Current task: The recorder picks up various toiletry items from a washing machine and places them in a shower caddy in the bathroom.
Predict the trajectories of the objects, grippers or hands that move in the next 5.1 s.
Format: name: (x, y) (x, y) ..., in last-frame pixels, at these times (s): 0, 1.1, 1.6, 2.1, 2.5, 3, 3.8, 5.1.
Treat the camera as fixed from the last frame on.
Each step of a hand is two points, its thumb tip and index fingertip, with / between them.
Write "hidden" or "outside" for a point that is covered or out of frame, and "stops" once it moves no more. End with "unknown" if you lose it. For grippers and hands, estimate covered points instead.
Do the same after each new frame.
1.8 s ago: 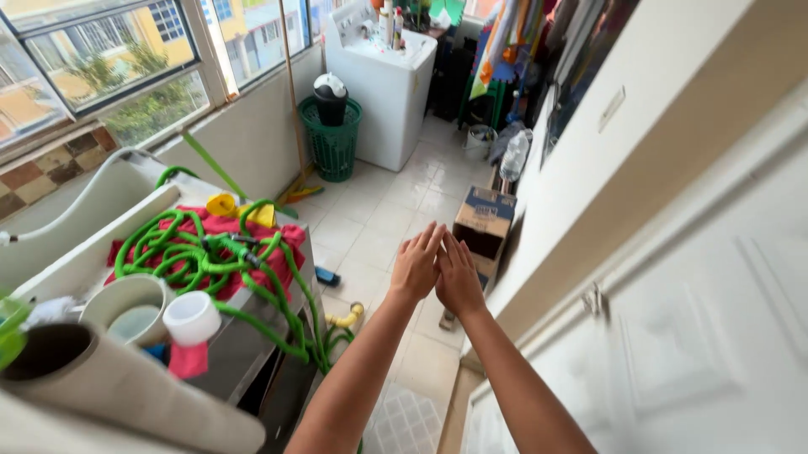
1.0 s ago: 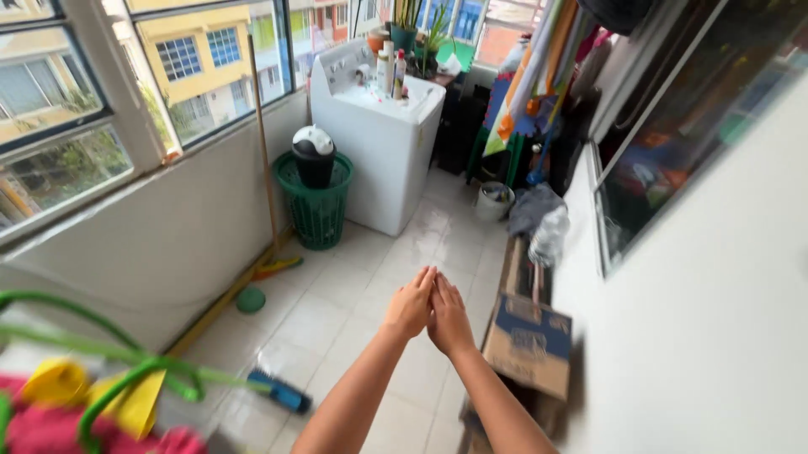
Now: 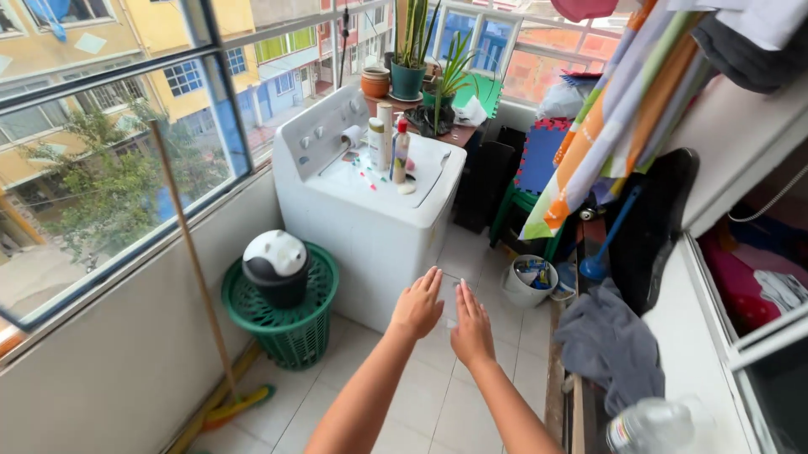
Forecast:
cream bottle with yellow-gold cap: (385, 129) (385, 129) (369, 118) (379, 77) (381, 92) (365, 289) outside hidden
left hand: (441, 303)/(437, 271) (446, 109)/(437, 98) (378, 110)/(352, 103) (389, 76)/(373, 63) (397, 92)/(389, 72) (391, 272)/(377, 286) outside unknown
right hand: (463, 326)/(459, 286) (445, 122)/(439, 118) (373, 123)/(371, 113) (381, 84)/(378, 73) (382, 103)/(374, 89) (394, 286)/(376, 282) outside unknown

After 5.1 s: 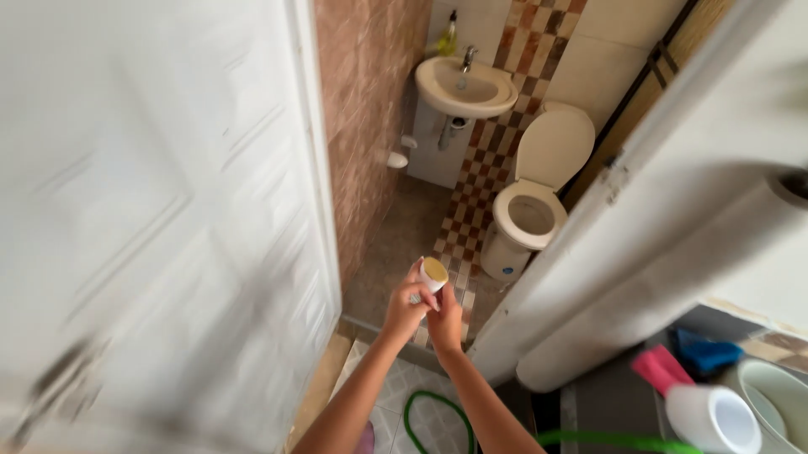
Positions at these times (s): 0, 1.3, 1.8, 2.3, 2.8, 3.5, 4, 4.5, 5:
cream bottle with yellow-gold cap: (428, 281) (564, 20) (653, 32) (718, 46) outside outside outside outside outside
left hand: (431, 295)/(432, 292) (561, 36)/(580, 15) (644, 29)/(664, 37) (720, 98)/(720, 106) (793, 87)/outside outside outside outside outside
right hand: (430, 297)/(434, 280) (562, 34)/(573, 26) (645, 52)/(662, 53) (716, 79)/(742, 79) outside outside outside outside outside

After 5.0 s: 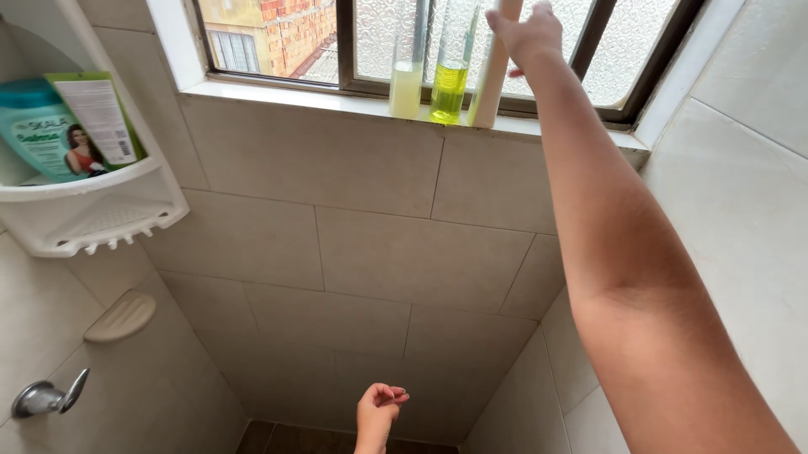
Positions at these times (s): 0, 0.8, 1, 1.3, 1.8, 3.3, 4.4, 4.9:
cream bottle with yellow-gold cap: (494, 66) (507, 195) (507, 195) (507, 195) hidden hidden hidden hidden
left hand: (393, 410)/(391, 396) outside outside outside outside unknown
right hand: (492, 16)/(532, 8) (486, 401)/(453, 384) outside outside outside unknown

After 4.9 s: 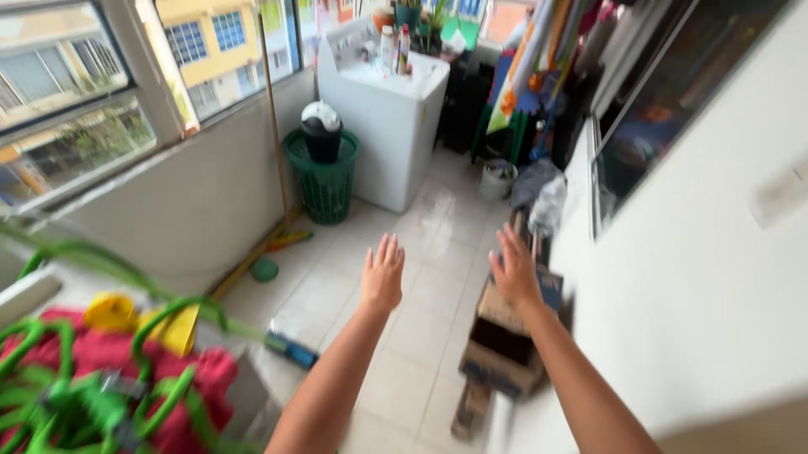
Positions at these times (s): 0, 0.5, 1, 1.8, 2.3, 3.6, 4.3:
white bottle with gold-banded cap: (386, 49) (386, 49) (386, 49) (386, 49) (386, 49) (349, 56) (406, 167)
left hand: (390, 277)/(398, 246) (374, 176)/(376, 157) (369, 117)/(370, 100) (394, 76)/(393, 64) (388, 56)/(380, 42) (360, 47)/(351, 46) (412, 148)/(414, 159)
right hand: (490, 256)/(497, 233) (476, 154)/(480, 140) (455, 123)/(459, 109) (462, 80)/(464, 69) (425, 58)/(424, 55) (353, 61)/(340, 59) (410, 165)/(400, 171)

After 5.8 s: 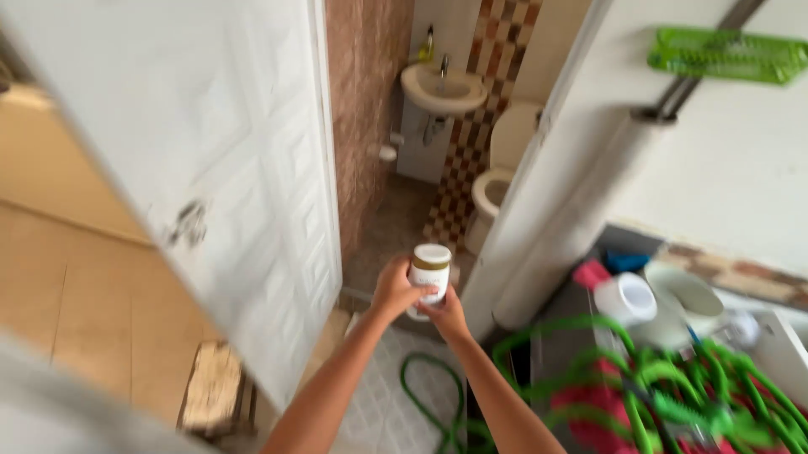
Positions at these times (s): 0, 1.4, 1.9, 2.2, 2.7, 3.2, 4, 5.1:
white bottle with gold-banded cap: (428, 279) (492, 93) (548, 55) (588, 73) (641, 91) (715, 81) outside outside
left hand: (436, 294)/(419, 267) (486, 102)/(484, 92) (540, 61)/(540, 58) (575, 77)/(582, 77) (620, 85)/(643, 84) (696, 80)/(701, 75) outside outside
right hand: (419, 309)/(429, 290) (479, 103)/(487, 97) (533, 60)/(544, 57) (570, 75)/(582, 75) (621, 97)/(634, 100) (685, 90)/(696, 93) outside outside

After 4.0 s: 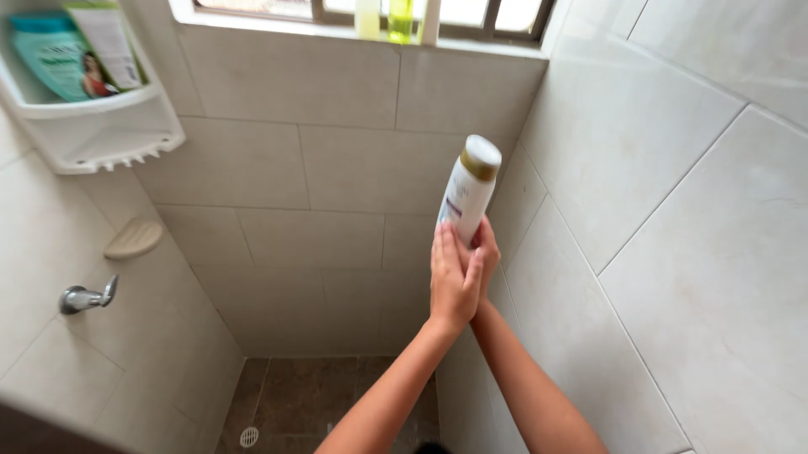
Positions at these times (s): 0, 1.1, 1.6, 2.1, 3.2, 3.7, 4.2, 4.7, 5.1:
white bottle with gold-banded cap: (466, 193) outside outside outside hidden hidden hidden hidden hidden
left hand: (478, 252)/(444, 223) (475, 45)/(462, 23) (472, 67)/(454, 46) (429, 132)/(423, 105) (452, 373)/(447, 334) outside unknown
right hand: (451, 224)/(469, 209) (447, 19)/(477, 5) (454, 46)/(480, 14) (436, 129)/(437, 97) (462, 379)/(460, 340) outside unknown

